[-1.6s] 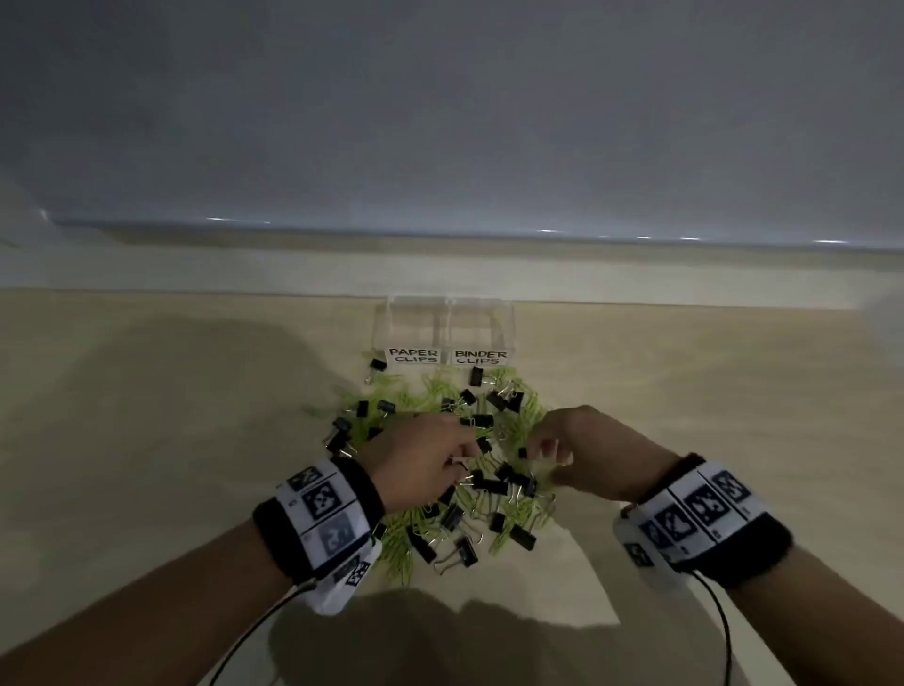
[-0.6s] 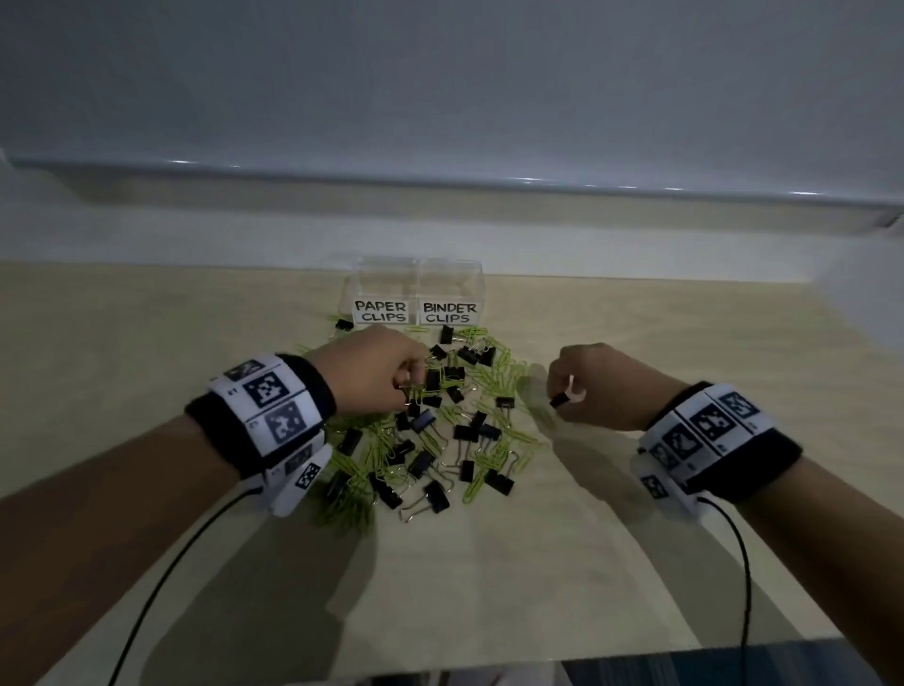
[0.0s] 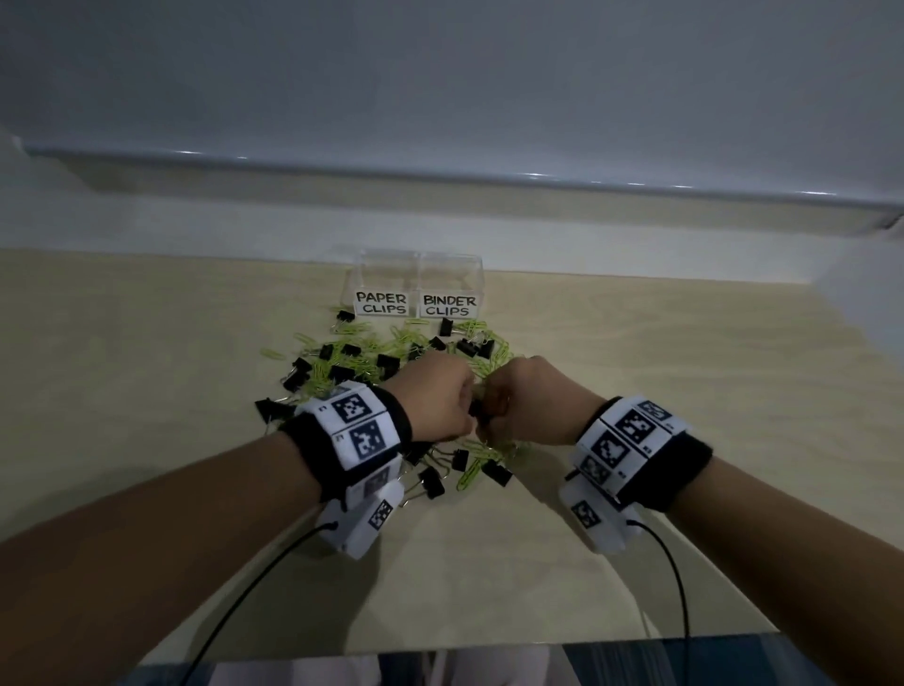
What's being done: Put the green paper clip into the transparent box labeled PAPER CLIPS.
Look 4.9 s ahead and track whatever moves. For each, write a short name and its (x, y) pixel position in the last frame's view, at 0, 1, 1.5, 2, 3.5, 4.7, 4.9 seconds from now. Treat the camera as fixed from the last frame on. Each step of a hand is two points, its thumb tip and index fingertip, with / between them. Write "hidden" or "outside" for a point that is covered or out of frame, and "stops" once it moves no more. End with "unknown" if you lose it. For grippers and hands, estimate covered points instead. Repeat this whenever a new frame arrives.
small black binder clip: (479, 410) (545, 396) stops
black binder clip: (496, 472) (497, 474) (535, 475) (565, 459) stops
green paper clips: hidden hidden hidden (534, 414) (399, 246) hidden hidden
left hand: (462, 417)/(460, 414) (465, 469)/(462, 452) (439, 440)/(453, 430) (487, 444)/(493, 395) (362, 242)/(368, 240) (492, 390)/(473, 366) (492, 390)/(472, 372)
right hand: (488, 427)/(496, 417) (509, 481)/(483, 469) (553, 466)/(541, 462) (547, 441)/(541, 416) (413, 253)/(413, 252) (525, 384)/(498, 359) (528, 384)/(511, 367)

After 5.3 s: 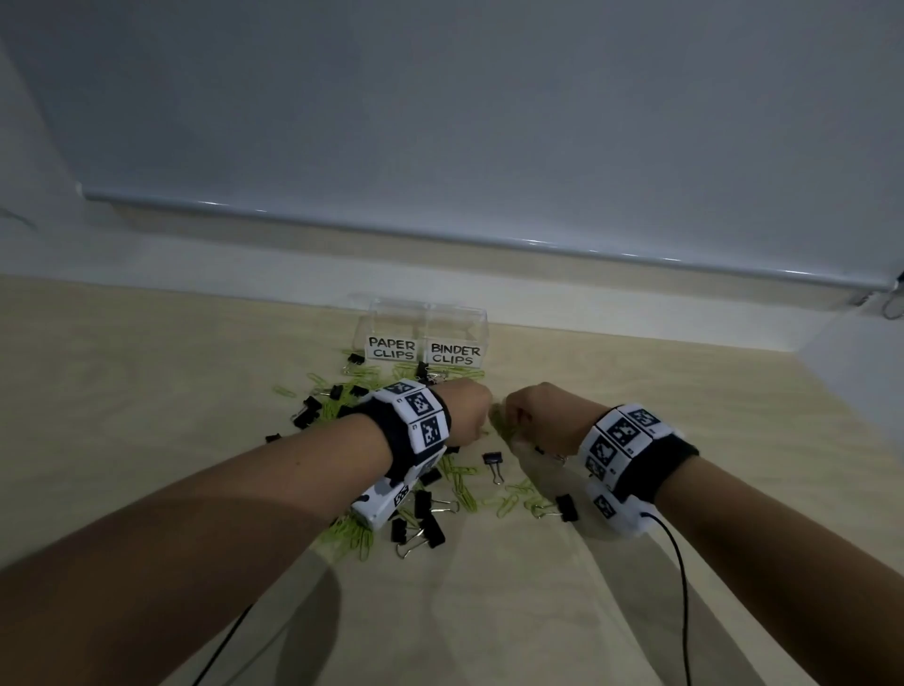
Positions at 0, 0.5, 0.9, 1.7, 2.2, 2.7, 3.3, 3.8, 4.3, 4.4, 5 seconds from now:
green paper clips: (499, 417) (433, 312) hidden hidden hidden hidden hidden hidden hidden hidden hidden
green paper clips: hidden hidden hidden hidden hidden hidden hidden hidden (453, 350) (433, 311) hidden
left hand: (476, 427)/(463, 428) (393, 294)/(387, 308) (416, 328)/(415, 316) (439, 412)/(443, 413) (441, 445)/(445, 439) (434, 429)/(436, 428) (464, 505)/(445, 469) (431, 452)/(437, 475) (415, 340)/(409, 344) (407, 312)/(398, 317) (418, 477)/(416, 476)
right hand: (528, 428)/(519, 426) (438, 313)/(437, 311) (441, 339)/(434, 332) (529, 409)/(532, 415) (503, 406)/(486, 397) (488, 398)/(470, 391) (494, 485)/(490, 460) (483, 469)/(470, 464) (468, 359)/(465, 355) (441, 316)/(443, 316) (451, 457)/(438, 460)

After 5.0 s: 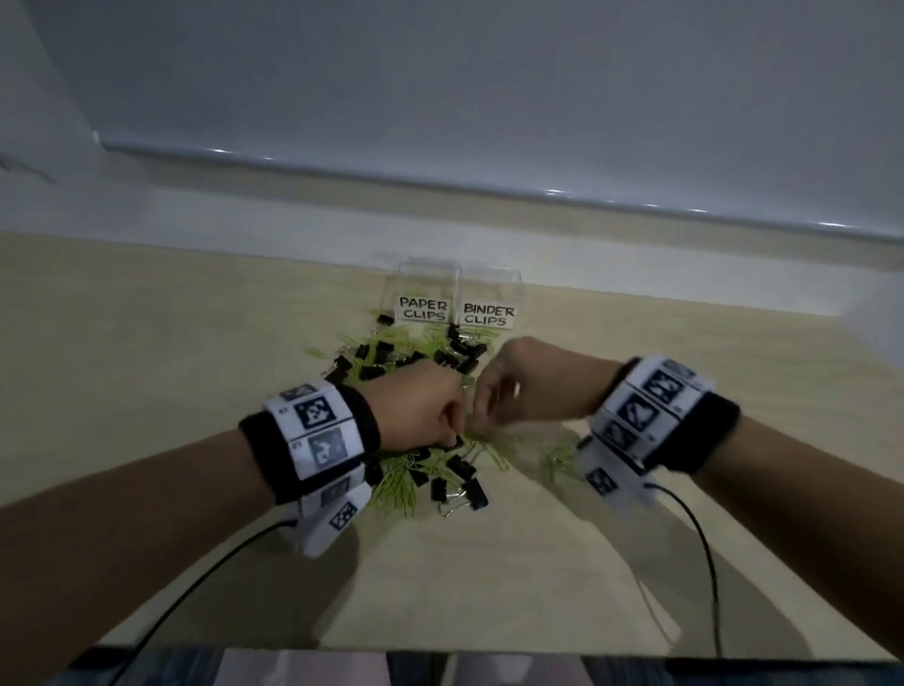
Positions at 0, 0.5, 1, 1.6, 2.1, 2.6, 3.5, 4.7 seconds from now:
black binder clip: (594, 469) (594, 469) (594, 469) (591, 439) hidden hidden hidden hidden
left hand: (456, 438)/(454, 437) (434, 421)/(443, 425) (418, 394)/(425, 405) (458, 437)/(472, 431) (461, 463)/(460, 450) (467, 448)/(455, 440) (501, 453)/(494, 433) (426, 281)/(417, 271)
right hand: (491, 418)/(478, 421) (475, 477)/(445, 454) (599, 397)/(599, 382) (594, 442)/(590, 428) (589, 405)/(590, 402) (574, 413)/(552, 410) (520, 459)/(515, 435) (456, 304)/(452, 297)

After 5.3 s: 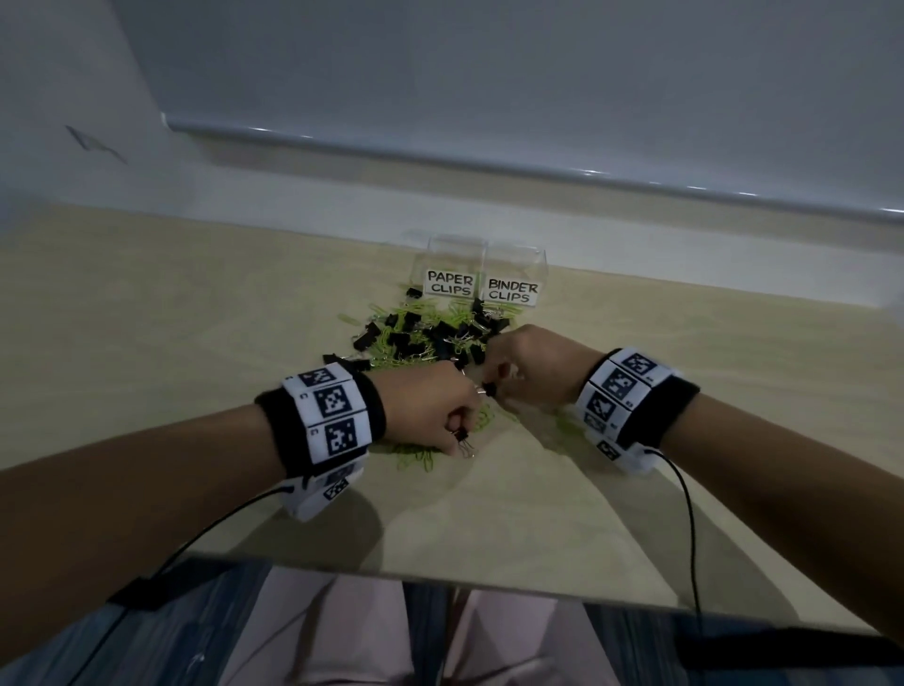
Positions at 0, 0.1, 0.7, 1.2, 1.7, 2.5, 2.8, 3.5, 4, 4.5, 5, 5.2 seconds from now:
small black binder clip: hidden hidden hidden hidden hidden (501, 342) (587, 366) hidden hidden hidden hidden hidden
black binder clip: hidden hidden hidden hidden hidden hidden hidden hidden (452, 406) (556, 355) hidden hidden
bunch of green paper clips: hidden hidden hidden hidden hidden hidden hidden hidden hidden (480, 413) (472, 414) (438, 416)
left hand: (463, 446)/(467, 429) (466, 440)/(467, 423) (399, 432)/(401, 408) (388, 414)/(404, 396) (375, 346)/(380, 341) (362, 350)/(362, 329) (402, 401)/(418, 385) (370, 348)/(368, 337) (388, 365)/(396, 348) (393, 431)/(407, 394) (410, 423)/(419, 403) (426, 415)/(426, 408)
right hand: (502, 390)/(488, 382) (501, 395)/(497, 385) (497, 412)/(496, 397) (435, 429)/(438, 416) (573, 367)/(577, 360) (504, 343)/(501, 346) (591, 362)/(594, 360) (437, 405)/(431, 409) (454, 409)/(445, 406) (565, 339)/(552, 345) (479, 443)/(496, 404) (454, 438)/(458, 414)

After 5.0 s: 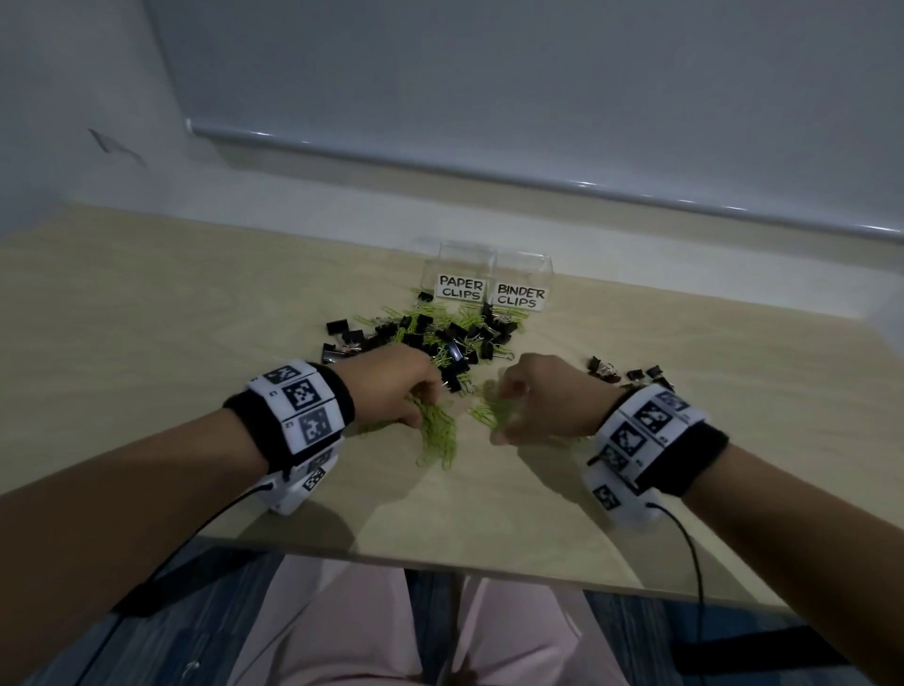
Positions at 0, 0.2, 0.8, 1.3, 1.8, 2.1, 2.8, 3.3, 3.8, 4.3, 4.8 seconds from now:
bunch of green paper clips: (486, 412) (454, 414) (494, 353) (469, 246) hidden hidden hidden hidden hidden hidden hidden
left hand: (426, 420)/(434, 401) (442, 413)/(442, 406) (456, 325)/(455, 320) (463, 246)/(455, 250) (457, 382)/(466, 363) (461, 472)/(489, 430) (456, 391)/(471, 398) (460, 331)/(473, 330) (465, 246)/(473, 236) (468, 362)/(467, 345) (371, 291)/(375, 284)
right hand: (493, 440)/(508, 404) (470, 434)/(473, 412) (502, 358)/(502, 355) (486, 243)/(477, 244) (574, 383)/(558, 368) (564, 437)/(547, 409) (510, 399)/(496, 403) (503, 319)/(498, 315) (489, 261)/(483, 249) (487, 361)/(484, 349) (548, 313)/(553, 315)

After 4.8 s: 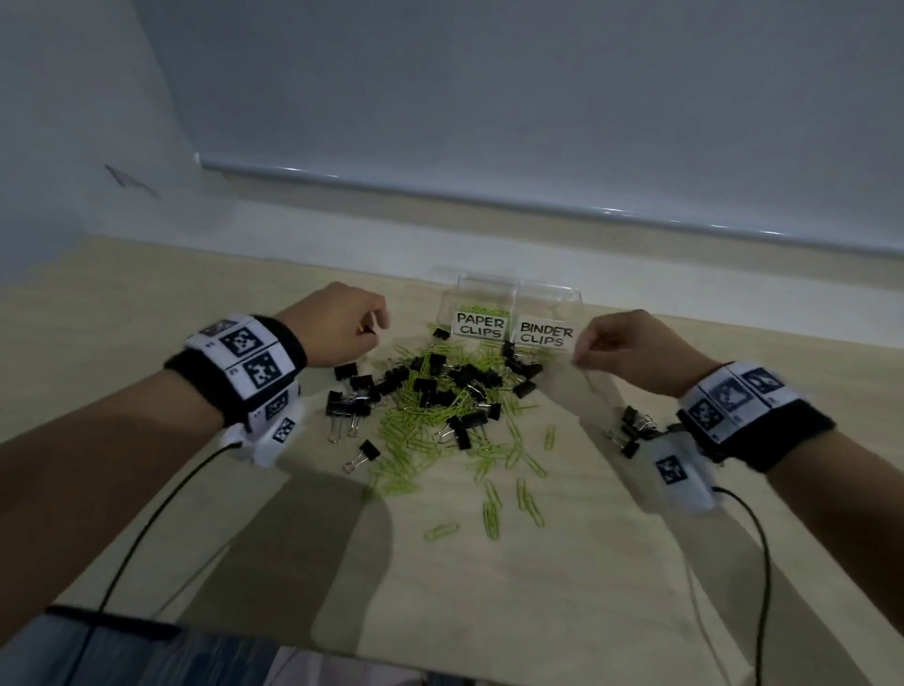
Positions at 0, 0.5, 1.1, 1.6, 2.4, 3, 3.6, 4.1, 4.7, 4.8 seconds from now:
bunch of green paper clips: hidden hidden hidden (479, 457) (454, 458) (500, 277) (481, 309) hidden hidden hidden
bunch of green paper clips: hidden hidden hidden hidden hidden hidden (434, 457) (440, 467) (490, 349) (496, 307)
left hand: (378, 335)/(384, 326) (365, 413)/(374, 406) (363, 444)/(371, 437) (388, 473)/(411, 410) (419, 440)/(434, 443) (477, 267)/(480, 272) (422, 429)/(432, 416) (432, 491)/(429, 459) (454, 400)/(458, 402) (471, 346)/(473, 347)
right hand: (575, 359)/(580, 361) (462, 446)/(451, 435) (490, 394)/(477, 402) (563, 457)/(563, 424) (489, 463)/(477, 461) (514, 282)/(510, 285) (464, 464)/(448, 439) (463, 480)/(461, 458) (502, 344)/(498, 342) (504, 298)/(502, 297)

